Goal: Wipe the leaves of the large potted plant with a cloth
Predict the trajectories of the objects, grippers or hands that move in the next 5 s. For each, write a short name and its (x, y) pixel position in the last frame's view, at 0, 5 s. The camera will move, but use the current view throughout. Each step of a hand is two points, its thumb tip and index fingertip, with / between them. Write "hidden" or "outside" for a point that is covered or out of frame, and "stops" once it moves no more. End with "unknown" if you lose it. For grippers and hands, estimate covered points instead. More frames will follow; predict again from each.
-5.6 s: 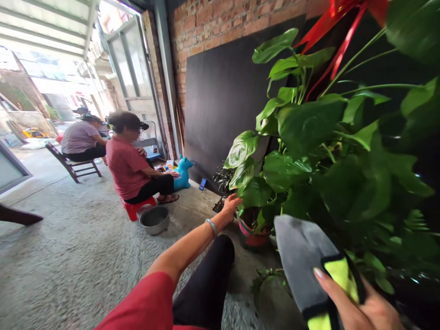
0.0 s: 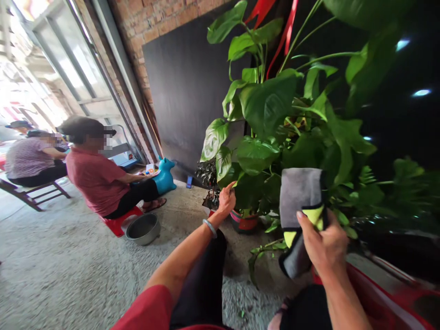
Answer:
left hand: (233, 189)/(237, 182) (301, 169)/(296, 157)

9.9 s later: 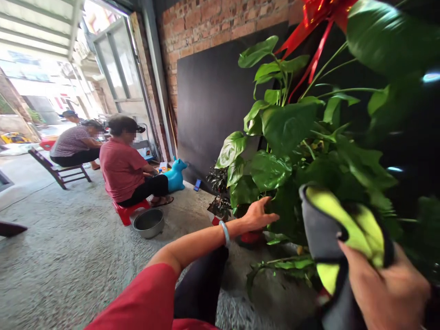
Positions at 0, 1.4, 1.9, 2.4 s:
gray and neon yellow cloth: (340, 247) (262, 251) (256, 241) (267, 250)
left hand: (277, 216)/(272, 198) (228, 201)/(226, 196) (240, 189)/(240, 191) (242, 196)/(242, 196)
right hand: (335, 223)/(347, 221) (274, 259)/(272, 246) (264, 254)/(264, 237) (265, 231)/(269, 231)

